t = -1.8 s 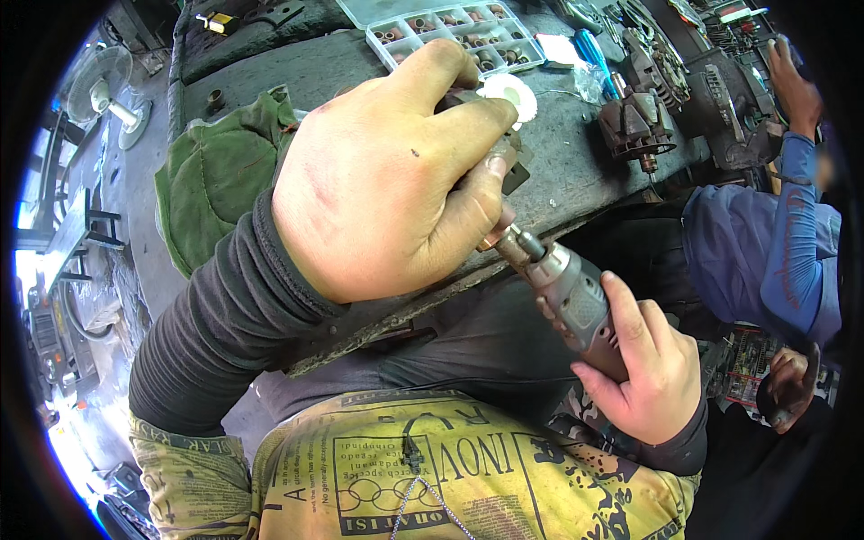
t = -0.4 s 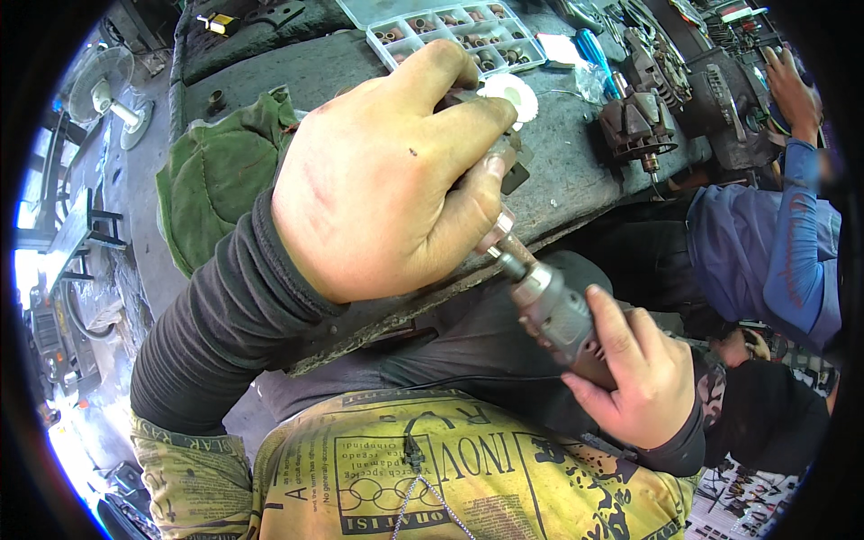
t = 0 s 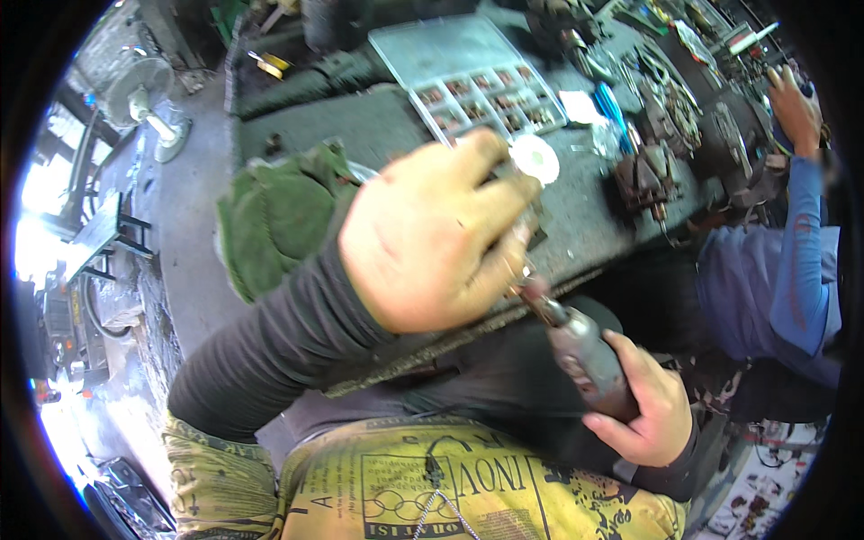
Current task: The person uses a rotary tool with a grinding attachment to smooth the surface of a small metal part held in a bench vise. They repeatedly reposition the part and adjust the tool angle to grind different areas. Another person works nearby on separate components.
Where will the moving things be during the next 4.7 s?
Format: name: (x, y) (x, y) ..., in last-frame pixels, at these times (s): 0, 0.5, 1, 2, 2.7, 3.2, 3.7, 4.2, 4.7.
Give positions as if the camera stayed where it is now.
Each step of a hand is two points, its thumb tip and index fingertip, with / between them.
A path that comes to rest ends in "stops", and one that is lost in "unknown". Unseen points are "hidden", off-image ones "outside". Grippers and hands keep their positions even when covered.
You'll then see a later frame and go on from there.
gray rotary grinding tool: (591, 362) (626, 335) (623, 340) (619, 336) (618, 345) (622, 355) (618, 345) (599, 367) (594, 358)
grimy yellow can: hidden outside outside outside (557, 9) (612, 71) (619, 95) stops
left hand: (498, 226)/(525, 183) (488, 258)/(525, 181) outside outside (490, 67)/outside (623, 97)/(607, 45) (596, 99)/(588, 22) (518, 179)/(532, 126) (515, 223)/(513, 173)
right hand: (583, 419)/(606, 333) (647, 372)/(615, 292) (641, 382)/(606, 298) (639, 380)/(593, 299) (633, 389)/(596, 303) (642, 398)/(589, 328) (632, 389)/(592, 301) (598, 419)/(589, 330) (584, 405)/(615, 325)

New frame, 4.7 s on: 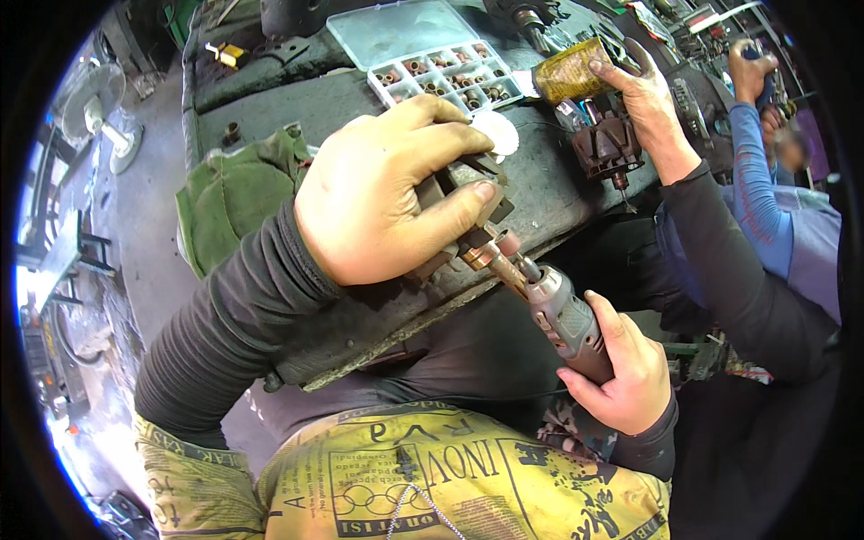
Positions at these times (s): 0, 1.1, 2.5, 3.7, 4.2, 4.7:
gray rotary grinding tool: (570, 324) (579, 318) (564, 321) (556, 324) (554, 323) (547, 325)
claw-pole rotor with long splined shaft: (445, 209) (448, 206) (459, 209) (461, 200) stops
left hand: (481, 194)/(477, 144) (473, 185)/(474, 137) (476, 283)/(505, 164) (482, 294)/(502, 161) (484, 295)/(503, 157) unknown
right hand: (564, 372)/(588, 290) (576, 368)/(594, 286) (567, 369)/(579, 291) (565, 371)/(576, 291) stops

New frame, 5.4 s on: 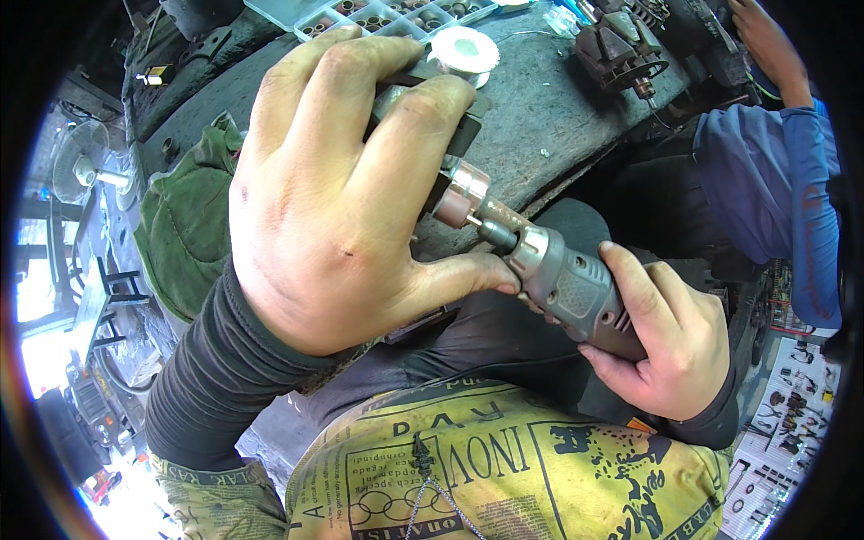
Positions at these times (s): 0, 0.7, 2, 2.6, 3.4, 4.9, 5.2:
gray rotary grinding tool: (574, 290) (577, 281) (584, 280) (593, 270) (571, 297) (578, 292) (601, 264)
claw-pole rotor with long splined shaft: (416, 148) (415, 145) (424, 154) (427, 158) (428, 163) (433, 167) (433, 139)
left hand: (480, 263)/(452, 77) (476, 254)/(454, 81) (481, 275)/(468, 89) (487, 274)/(471, 91) (481, 272)/(471, 96) (481, 270)/(474, 107) (482, 255)/(477, 73)
right hand: (602, 344)/(602, 244) (610, 344)/(610, 243) (610, 350)/(611, 246) (613, 334)/(621, 230) (599, 347)/(601, 252) (598, 346)/(602, 252) (616, 338)/(627, 229)

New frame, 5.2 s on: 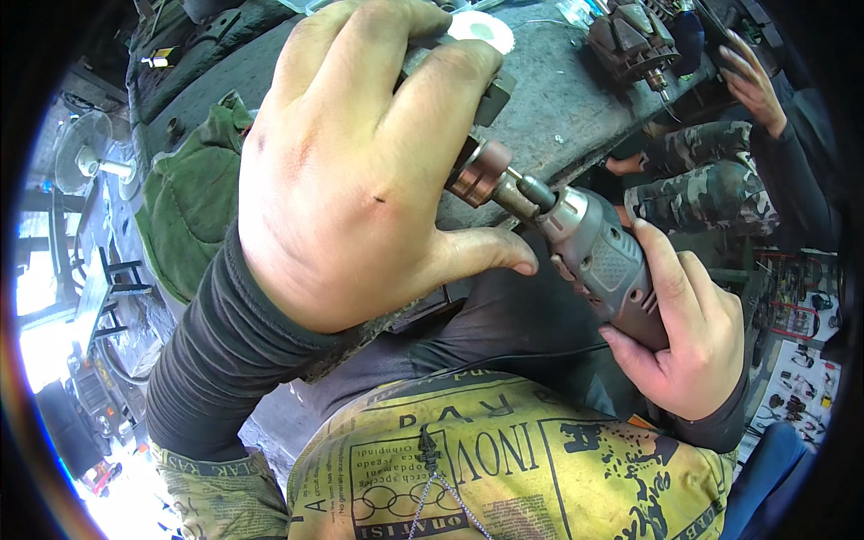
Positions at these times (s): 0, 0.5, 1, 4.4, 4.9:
gray rotary grinding tool: (607, 262) (617, 251) (629, 251) (592, 286) (593, 289)
claw-pole rotor with long splined shaft: (436, 123) (445, 98) (456, 87) hidden hidden
left hand: (485, 249)/(485, 54) (494, 231)/(500, 27) (509, 230)/(520, 16) unknown
right hand: (619, 340)/(636, 226) (632, 334)/(647, 213) (643, 336)/(659, 214) (621, 358)/(634, 233) (621, 360)/(630, 235)

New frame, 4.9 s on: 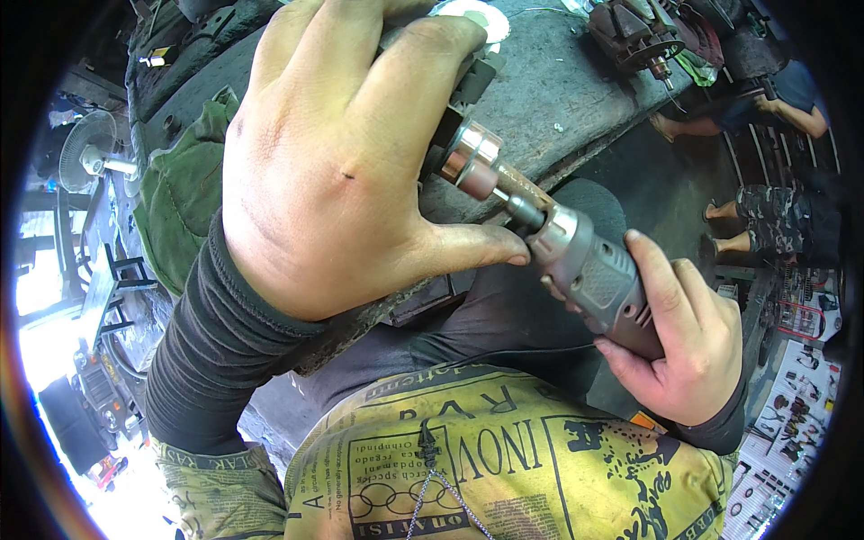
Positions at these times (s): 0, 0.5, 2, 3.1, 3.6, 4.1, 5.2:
gray rotary grinding tool: (598, 278) (601, 272) (618, 261) (601, 271) (619, 253) (616, 258) (598, 264)
right hand: (624, 346)/(633, 230) (625, 339)/(636, 228) (628, 334)/(642, 219) (622, 324)/(633, 220) (627, 324)/(640, 213) (618, 327)/(630, 225) (615, 325)/(620, 222)

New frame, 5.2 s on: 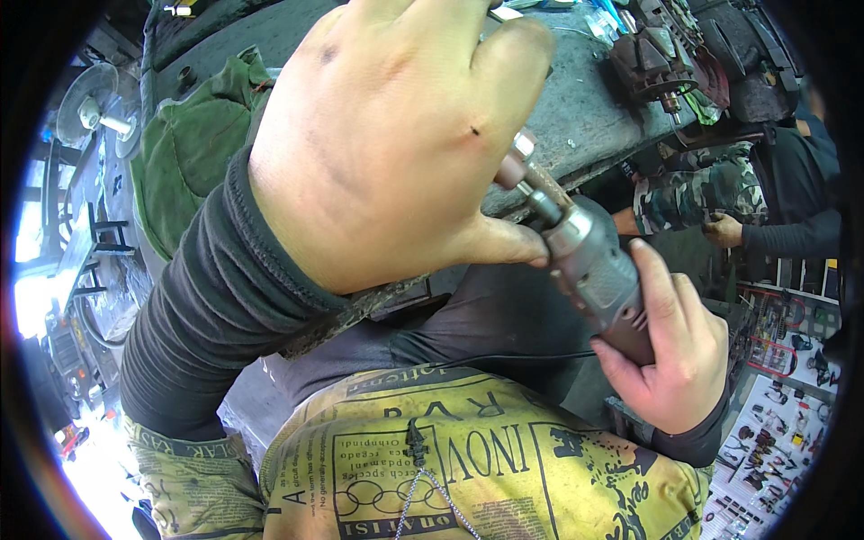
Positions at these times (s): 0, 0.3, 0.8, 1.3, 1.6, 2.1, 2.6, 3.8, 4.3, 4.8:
gray rotary grinding tool: (601, 278) (597, 282) (613, 272) (642, 280) (663, 279) (639, 274) (641, 287) (690, 258) (585, 304) (586, 308)
claw-pole rotor with long splined shaft: hidden hidden hidden (443, 92) (391, 121) (363, 110) (367, 95) (390, 104) (386, 113) (396, 125)
right hand: (609, 340)/(632, 239) (611, 338)/(634, 235) (612, 341)/(644, 233) (613, 355)/(657, 242) (685, 332)/(640, 238) (681, 266)/(617, 246) (680, 277)/(617, 255) (727, 294)/(664, 204) (587, 379)/(606, 262) (584, 376)/(611, 259)

